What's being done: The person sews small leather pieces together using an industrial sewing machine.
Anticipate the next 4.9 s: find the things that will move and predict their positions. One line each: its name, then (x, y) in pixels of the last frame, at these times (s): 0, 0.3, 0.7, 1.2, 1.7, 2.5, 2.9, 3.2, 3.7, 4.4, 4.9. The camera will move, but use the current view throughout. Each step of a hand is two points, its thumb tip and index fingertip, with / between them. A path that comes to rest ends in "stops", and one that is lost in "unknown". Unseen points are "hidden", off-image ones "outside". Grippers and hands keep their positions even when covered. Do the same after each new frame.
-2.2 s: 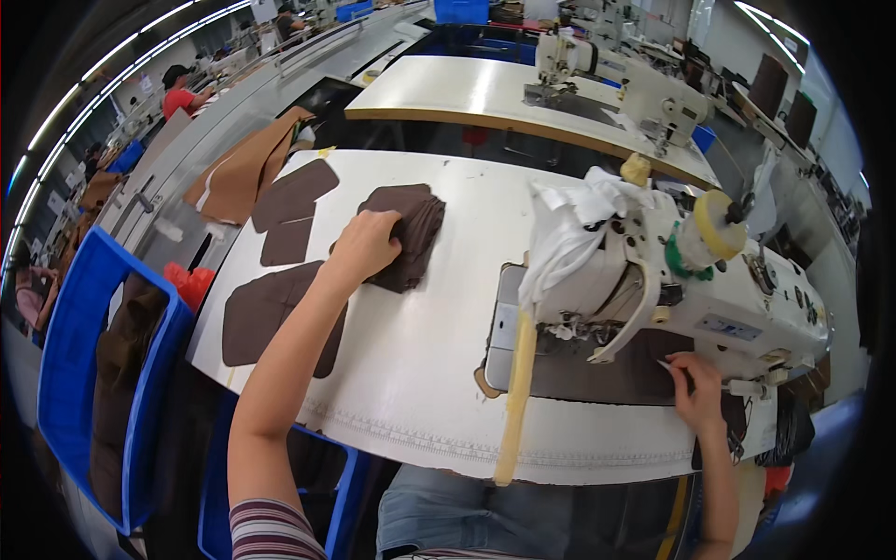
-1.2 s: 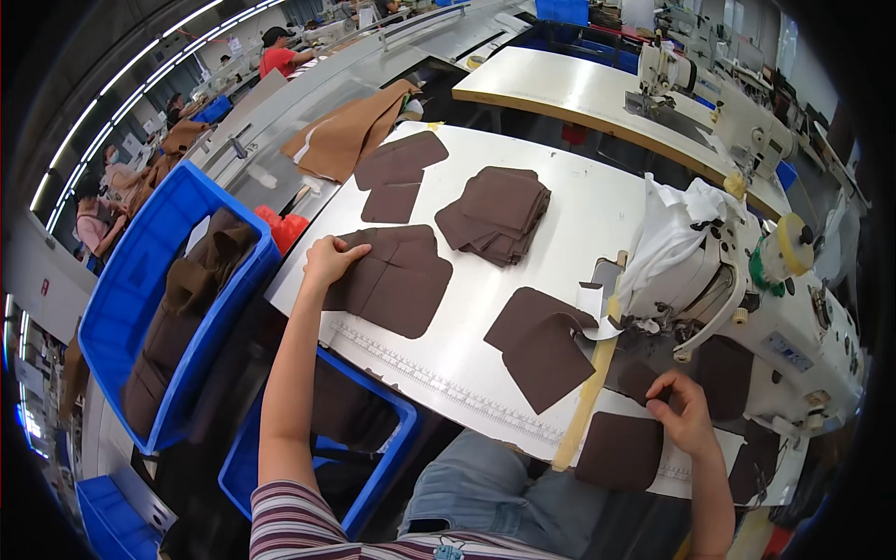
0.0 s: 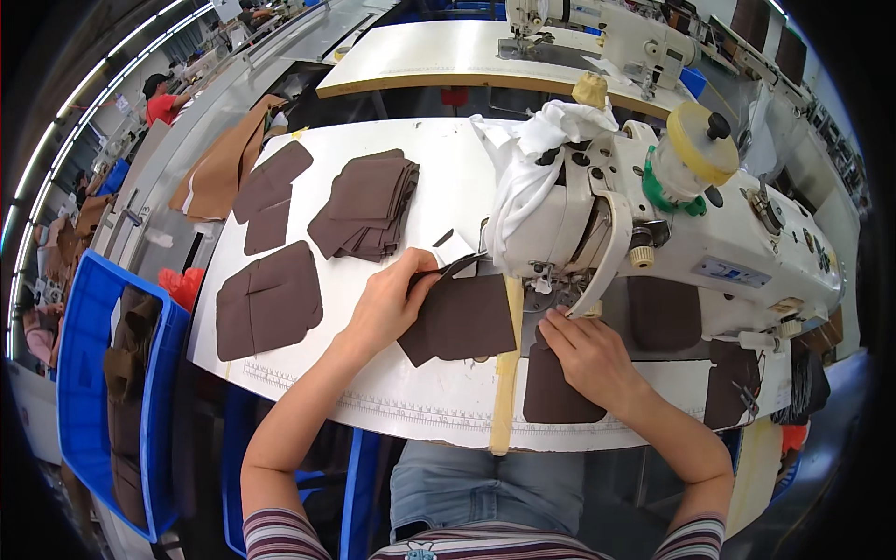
brown slit leather piece: (563, 375) (572, 349) (572, 367) (571, 376) (570, 370) (571, 363) (570, 357) stops
brown slit leather piece: (470, 314) (478, 326) (475, 316) (468, 348) (464, 358) (464, 358) (465, 363) (467, 366) (481, 360) stops
brown slit leather piece: (428, 322) (436, 332) (351, 185) (367, 191) (363, 194) (383, 206) (370, 204) stops
left hand: (436, 279)/(427, 269) (445, 290)/(437, 272) (355, 186)/(341, 171) (485, 320)/(474, 303) (333, 153)/(321, 168) (395, 161)/(387, 160) (479, 338)/(497, 313) (481, 334)/(492, 314) (508, 331)/(525, 315) (511, 320)/(524, 302) (511, 316)/(527, 300)
right hand: (559, 344)/(547, 322) (503, 392)/(489, 355) (526, 376)/(514, 347) (572, 345)/(560, 327) (570, 341)/(555, 321) (571, 336)/(556, 320) (560, 326)/(546, 308) stops

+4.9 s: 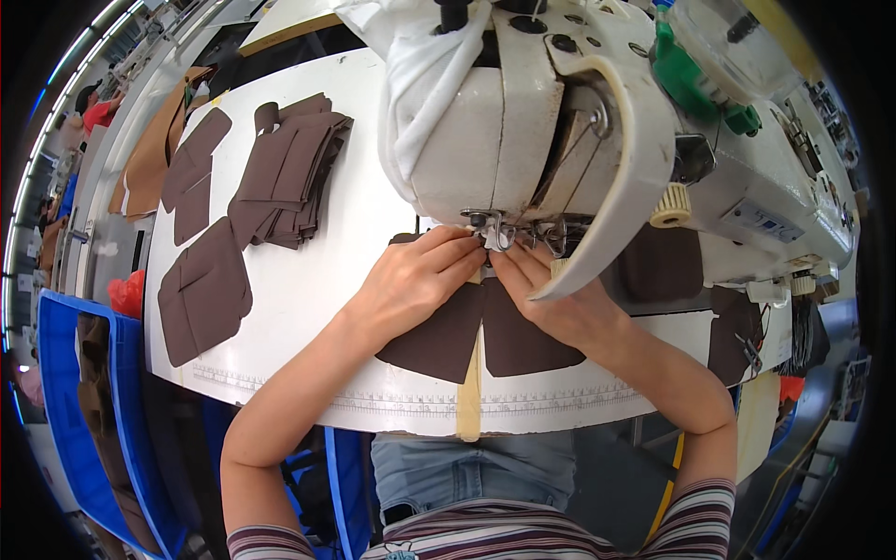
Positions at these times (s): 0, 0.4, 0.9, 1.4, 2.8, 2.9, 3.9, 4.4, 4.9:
brown slit leather piece: (528, 319) (531, 315) (530, 318) (531, 316) (539, 296) (540, 298) (548, 277) (532, 266) (533, 273)
brown slit leather piece: (431, 319) (430, 314) (430, 317) (431, 316) (433, 290) (434, 291) (418, 266) (421, 248) (427, 261)
left hand: (456, 271)/(475, 250) (459, 264)/(475, 247) (459, 274)/(470, 263) (452, 285)/(477, 263) (451, 252)/(465, 241) (450, 253)/(464, 242) (413, 202)/(414, 174) (426, 295)/(460, 249) (438, 290)/(456, 263)
right hand: (518, 273)/(504, 251) (521, 276)/(505, 254) (514, 280)/(512, 270) (512, 279)/(504, 266) (543, 305)/(522, 278) (549, 319)/(526, 286) (522, 307)/(508, 271) (515, 288)/(498, 257) (520, 285)/(504, 261)

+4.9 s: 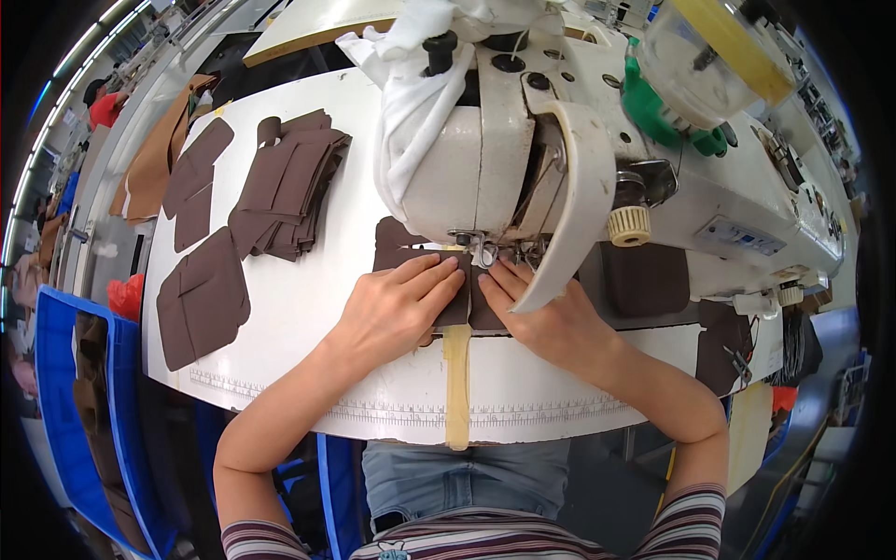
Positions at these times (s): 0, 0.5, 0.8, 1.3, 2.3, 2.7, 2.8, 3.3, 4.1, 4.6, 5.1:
brown slit leather piece: (521, 288) (521, 288) (523, 286) (530, 278) (526, 279) (527, 275) (529, 277) (529, 266) (537, 247) (532, 234) (521, 237)
brown slit leather piece: (420, 276) (426, 277) (427, 276) (431, 270) (431, 276) (429, 271) (429, 269) (430, 250) (416, 214) hidden hidden
left hand: (430, 304)/(447, 278) (447, 296)/(464, 270) (448, 295)/(464, 270) (449, 297)/(463, 270) (450, 327)/(465, 316) (462, 325)/(464, 313) (458, 322)/(462, 310) (443, 318)/(463, 303) (443, 270)/(460, 258) (418, 258)/(433, 250) (402, 246)/(407, 234)
right hand: (509, 300)/(493, 276) (511, 298)/(499, 276) (510, 298)/(498, 274) (511, 306)/(500, 284) (503, 332)/(498, 327) (498, 341)/(491, 325) (498, 339)/(492, 325) (503, 317)/(493, 308) (496, 336)/(475, 319) unknown

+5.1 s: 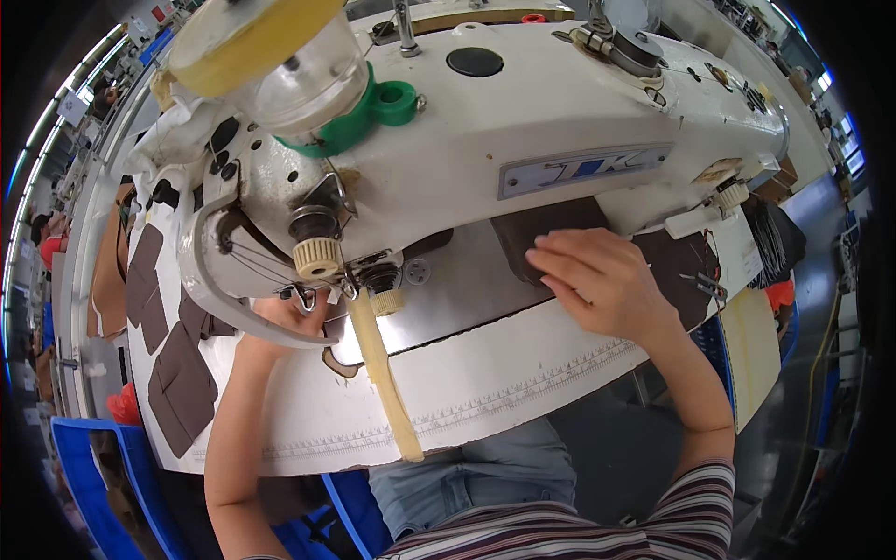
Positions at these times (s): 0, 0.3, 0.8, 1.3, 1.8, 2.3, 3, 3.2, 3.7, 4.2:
brown slit leather piece: (427, 242) (431, 240) (334, 340) (224, 340) (191, 374) stops
brown slit leather piece: hidden hidden (273, 369) (182, 386) (168, 407) stops
brown slit leather piece: (199, 267) (199, 267) (199, 267) (199, 267) (207, 260) (209, 280) (354, 391) (347, 393) (347, 378) (350, 367)
brown slit leather piece: (549, 241) (551, 241) (540, 246) (465, 344) (475, 338) (467, 343) (456, 350) (453, 347) (447, 346) (443, 343)
left hand: (320, 291)/(320, 279) (310, 214)/(306, 209) (229, 346)/(224, 352) (145, 382)/(143, 385) (214, 273)/(203, 257) (204, 288)/(203, 271) (377, 340)/(348, 325) (356, 337)/(341, 325) (361, 344)/(364, 314) (364, 324)/(367, 299)
right hand: (549, 287)/(534, 262) (568, 273)/(557, 244) (545, 289)/(536, 284) (476, 303)/(474, 294) (485, 299)/(468, 275) (453, 305)/(425, 287) (425, 308)/(403, 300) (420, 301)/(400, 295) stops

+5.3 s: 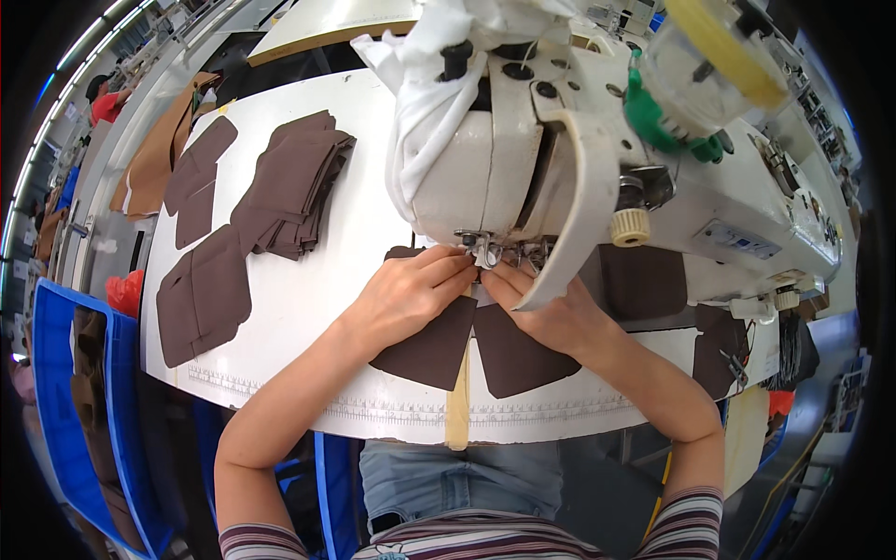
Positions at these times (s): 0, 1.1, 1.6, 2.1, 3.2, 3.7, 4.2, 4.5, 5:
brown slit leather piece: (424, 329) (427, 331) (429, 309) (424, 312) (421, 274) stops
brown slit leather piece: (524, 339) (525, 335) (524, 315) (523, 307) (523, 288) stops
left hand: (450, 287)/(467, 267) (445, 298)/(466, 280) (445, 276)/(459, 261) (422, 269)/(437, 257) (424, 317)/(453, 282) (443, 302)/(462, 277) (452, 300)/(467, 275) (456, 295)/(467, 273) (450, 325)/(465, 305)
right hand: (507, 290)/(492, 274) (507, 296)/(490, 285) (510, 280)/(492, 266) (536, 350)/(511, 315) (507, 295)/(494, 270) (506, 301)/(493, 280) (506, 300)/(495, 275) (506, 296)/(495, 273) (502, 330)/(496, 316)

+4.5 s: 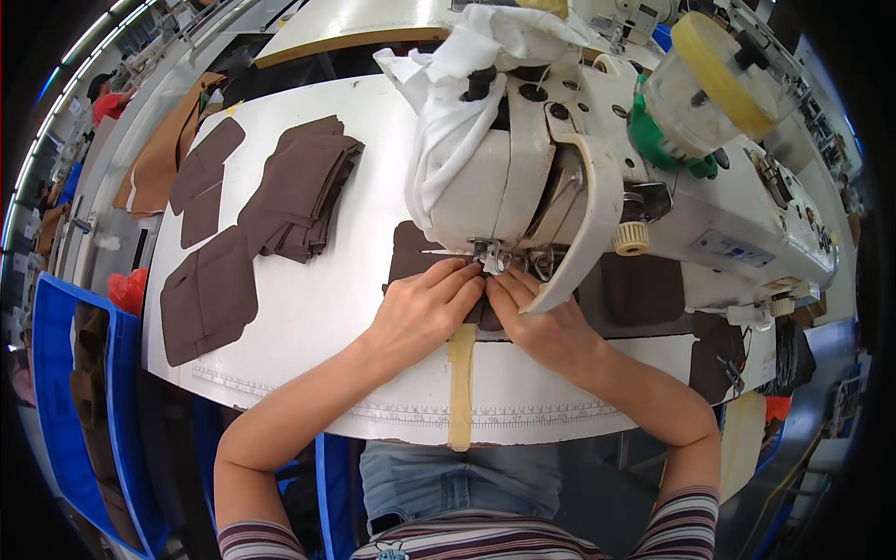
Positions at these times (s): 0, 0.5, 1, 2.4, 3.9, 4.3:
brown slit leather piece: (431, 274) (434, 279) (435, 279) (417, 216) (372, 186) (180, 313)
brown slit leather piece: (525, 288) (527, 290) (528, 290) (541, 286) (420, 172) (229, 280)
brown slit leather piece: (643, 290) (643, 290) (643, 290) (643, 290) (649, 290) (520, 390)
left hand: (460, 300)/(471, 279) (453, 330)/(469, 310) (459, 339)/(468, 329) (443, 288)/(466, 275) (364, 170)/(358, 154) (167, 282)/(143, 270)
right hand: (509, 302)/(499, 280) (505, 335)/(499, 321) (504, 343)/(499, 332) (499, 283)/(486, 266) (639, 327)/(640, 326) (544, 400)/(557, 391)

